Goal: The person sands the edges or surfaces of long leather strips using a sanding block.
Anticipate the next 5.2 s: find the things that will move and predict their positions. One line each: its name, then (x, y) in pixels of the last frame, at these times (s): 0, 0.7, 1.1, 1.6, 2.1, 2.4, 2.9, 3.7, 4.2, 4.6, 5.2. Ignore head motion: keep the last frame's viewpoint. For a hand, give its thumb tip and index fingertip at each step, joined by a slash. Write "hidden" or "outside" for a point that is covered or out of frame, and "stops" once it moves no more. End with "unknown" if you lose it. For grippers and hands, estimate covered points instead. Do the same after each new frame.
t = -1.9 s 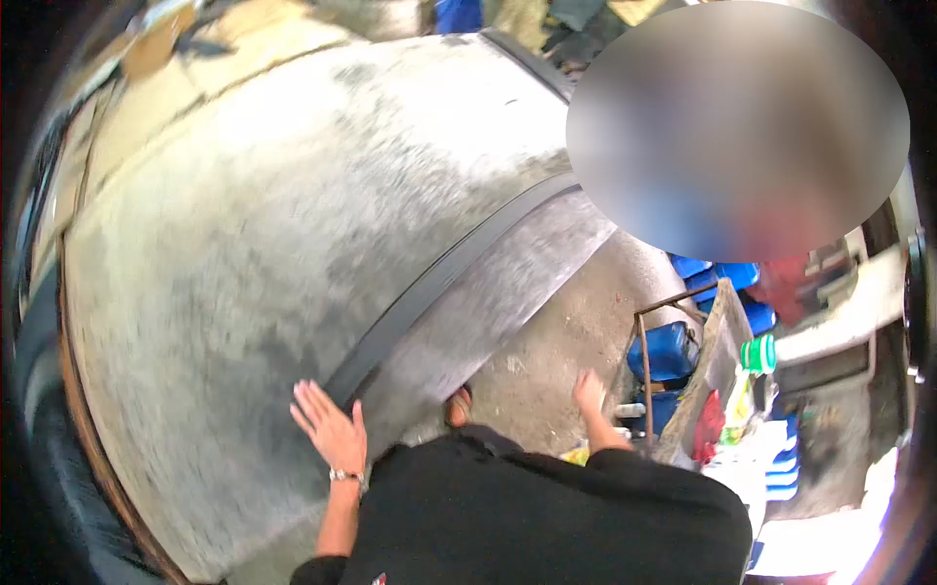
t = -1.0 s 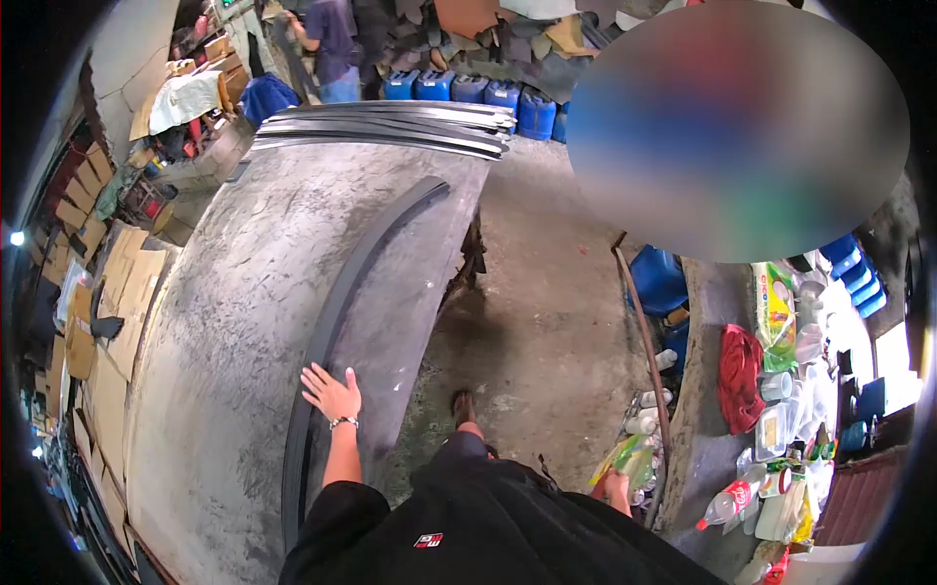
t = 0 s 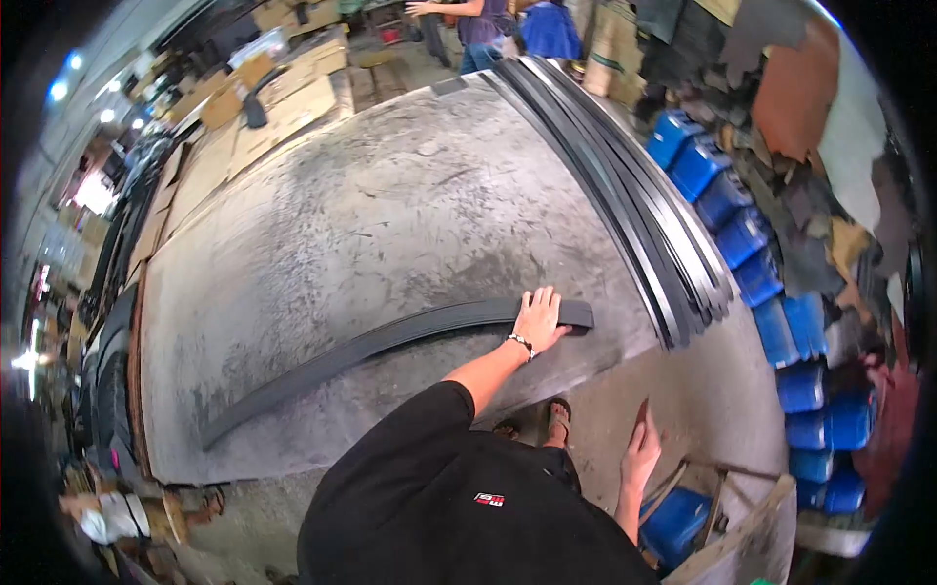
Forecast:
bundle of long black leather strips: (403, 331) (431, 318) (308, 549) outside (241, 520) (318, 503) (287, 415) (259, 401) (321, 393) (365, 370) (438, 338)
dark sandpaper sheet with red-brown back: (641, 420) (616, 296) stops
left hand: (567, 330)/(556, 296) (501, 224)/(457, 187) unknown
right hand: (642, 427)/(648, 410) (559, 332)/(568, 276) (286, 540)/(216, 471) (326, 577)/(290, 560) (271, 510)/(211, 489) (397, 421)/(368, 398) (423, 359)/(401, 326) (406, 380)/(401, 344) (406, 380)/(403, 345) (487, 350)/(486, 311) (590, 272)/(580, 262)

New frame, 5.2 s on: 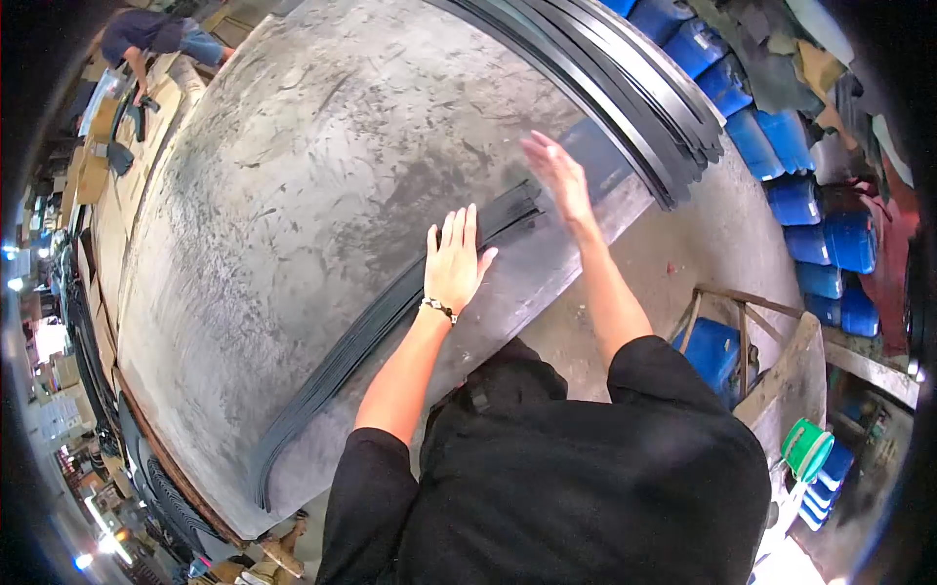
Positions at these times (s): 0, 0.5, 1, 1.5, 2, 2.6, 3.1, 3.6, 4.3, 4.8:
bundle of long black leather strips: (398, 297) (397, 295) (355, 340) (356, 334) (353, 331) (351, 328) (339, 348) (336, 359) (384, 303) (291, 367)
left hand: (492, 248)/(469, 205) (494, 238)/(479, 200) (431, 295)/(404, 253) (430, 294)/(409, 255) (431, 286)/(401, 254) (360, 362)/(298, 348) (314, 411)/(265, 397) (312, 404)/(284, 394) (317, 404)/(283, 388) (322, 444)/(290, 447)
right hand: (552, 145)/(532, 133) (529, 148)/(500, 149) (500, 243)/(483, 202) (521, 253)/(507, 213) (521, 246)/(504, 209) (518, 248)/(498, 198) (370, 356)/(332, 320) (335, 381)/(304, 363) (522, 218)/(539, 193) (585, 193)/(596, 172)

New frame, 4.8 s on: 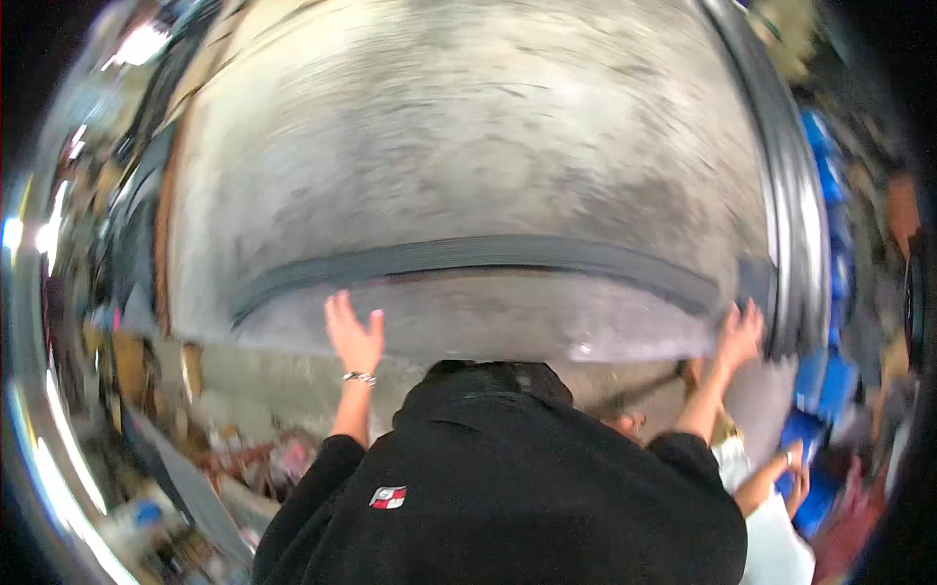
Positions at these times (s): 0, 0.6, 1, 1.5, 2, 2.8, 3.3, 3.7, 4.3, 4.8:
bundle of long black leather strips: (483, 250) (483, 250) (483, 250) (483, 250) (384, 254) (413, 256) (382, 253) (388, 252) (376, 249) (385, 250)
dark sandpaper sheet with red-brown back: (754, 284) (504, 187) (295, 310) (316, 322) (326, 321) (326, 321) (326, 321) (326, 321) (326, 321) (318, 326)
left hand: (376, 313)/(341, 291) (339, 370)/(314, 363) (354, 451)/(360, 452) (409, 476)/(421, 477) (266, 408)/(263, 406) (259, 301)/(246, 278) (259, 300)/(245, 279) (259, 303)/(244, 278) stops
right hand: (736, 306)/(751, 300) (534, 219)/(541, 203) (316, 336)/(299, 327) (320, 348)/(294, 326) (265, 286)/(247, 263) (325, 277)/(315, 248) (223, 266)/(223, 240) (255, 256)/(259, 233) (283, 329)/(280, 301) (321, 354)/(304, 319)

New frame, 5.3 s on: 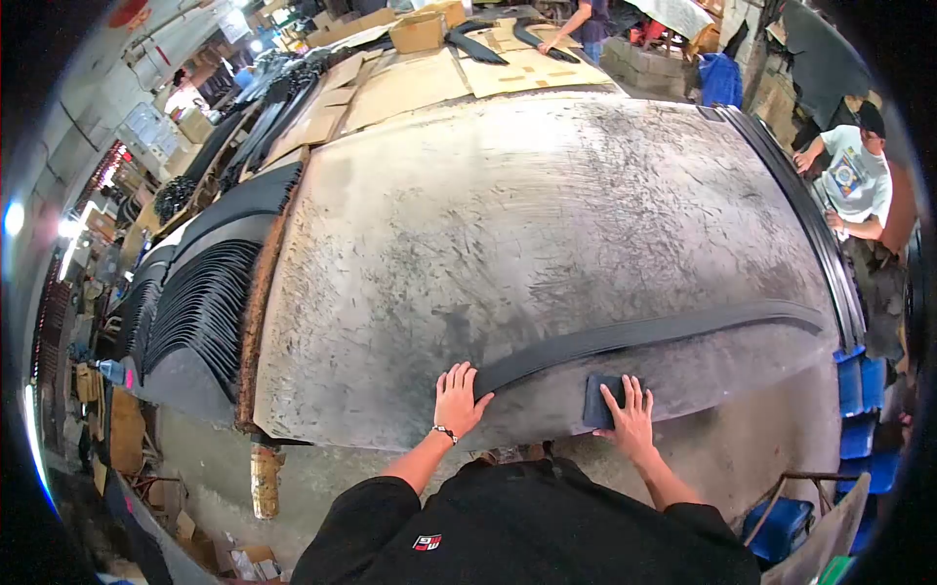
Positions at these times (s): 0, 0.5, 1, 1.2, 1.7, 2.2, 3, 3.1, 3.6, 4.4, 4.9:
bundle of long black leather strips: (630, 335) (633, 333) (660, 330) (677, 327) (631, 333) (616, 335) (597, 338) (593, 339) (572, 339) (574, 337) (582, 335)
dark sandpaper sheet with red-brown back: (606, 401) (641, 370) (621, 384) (621, 383) (552, 404) (546, 395) (573, 351) (573, 351) (595, 357) (623, 339) (520, 362)
right hand: (598, 435)/(604, 386) (640, 391)/(645, 358) (626, 412)/(628, 376) (619, 410)/(622, 387) (575, 453)/(572, 406) (534, 423)/(541, 390) (549, 365)/(555, 343) (552, 365)/(553, 345) (569, 366)/(575, 342) (586, 352)/(594, 331) (504, 385)/(501, 359)

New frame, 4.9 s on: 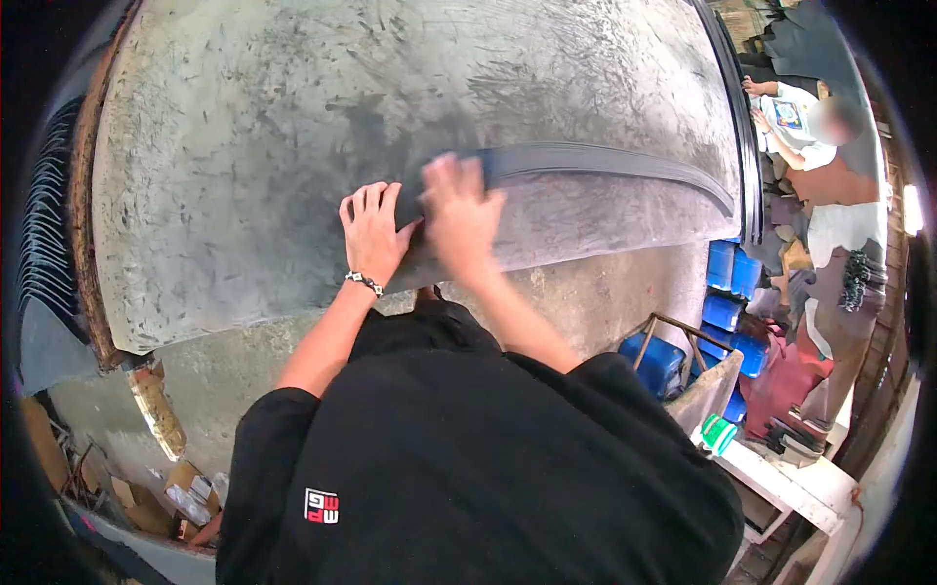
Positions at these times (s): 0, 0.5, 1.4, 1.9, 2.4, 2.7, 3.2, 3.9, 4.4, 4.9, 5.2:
dark sandpaper sheet with red-brown back: (458, 174) (457, 168) (531, 170) (598, 169) (569, 169) (590, 167) (555, 157) (538, 162) (589, 160) (560, 151) (536, 150)
left hand: (415, 221)/(397, 186) (413, 222)/(396, 187) (416, 219)/(396, 185) (416, 219)/(396, 185) (416, 217)/(396, 183) (416, 219)/(396, 185) (415, 219)/(396, 184) (418, 220)/(397, 184) (468, 193)/(459, 156) stops
right hand: (438, 205)/(435, 169) (446, 201)/(442, 170) (514, 197)/(515, 170) (552, 181)/(561, 157) (520, 176)/(526, 153) (544, 174)/(554, 149) (522, 162)/(528, 138) (511, 178)/(517, 153) (559, 161)/(572, 142) (523, 164)/(527, 142) (515, 168)/(518, 145)

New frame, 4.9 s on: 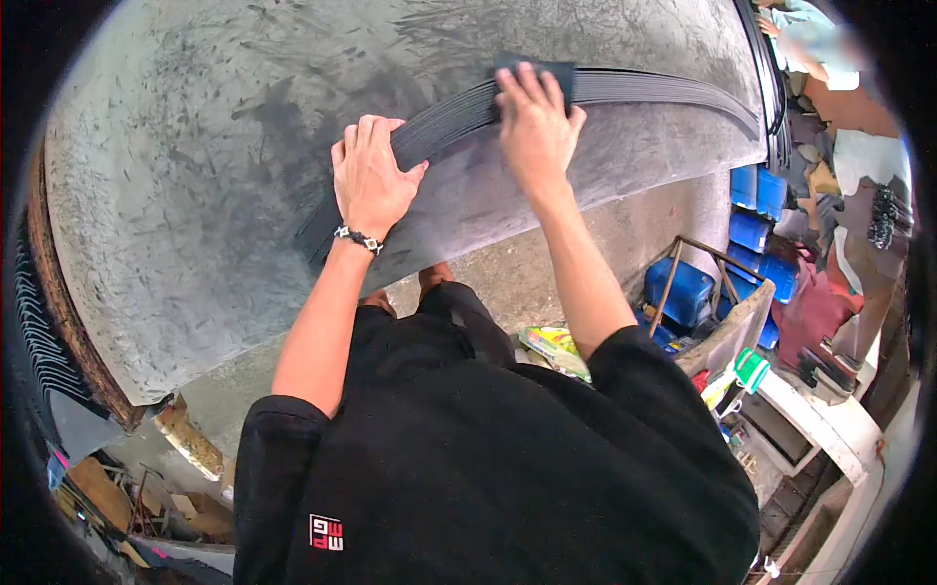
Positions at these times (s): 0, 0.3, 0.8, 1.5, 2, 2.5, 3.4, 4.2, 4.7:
bundle of long black leather strips: (568, 85) (560, 88) (556, 88) (577, 89) (583, 88) (537, 94) (462, 120) (429, 132) hidden
dark sandpaper sheet with red-brown back: (534, 88) (501, 92) (545, 95) (615, 98) (478, 124) (359, 212) (400, 190) (363, 211) (475, 128)
left hand: (419, 164)/(399, 126) (418, 163)/(398, 123) (419, 164)/(400, 125) (420, 163)/(396, 124) (419, 166)/(396, 124) (342, 243)/(310, 207) (343, 240)/(299, 204) (337, 253)/(290, 212) unknown
right hand: (487, 113)/(487, 84) (478, 121)/(475, 91) (502, 116)/(497, 89) (565, 115)/(570, 84) (483, 144)/(486, 109) (377, 240)/(357, 214) (396, 226)/(384, 193) (373, 255)/(351, 227) (428, 191)/(415, 157)

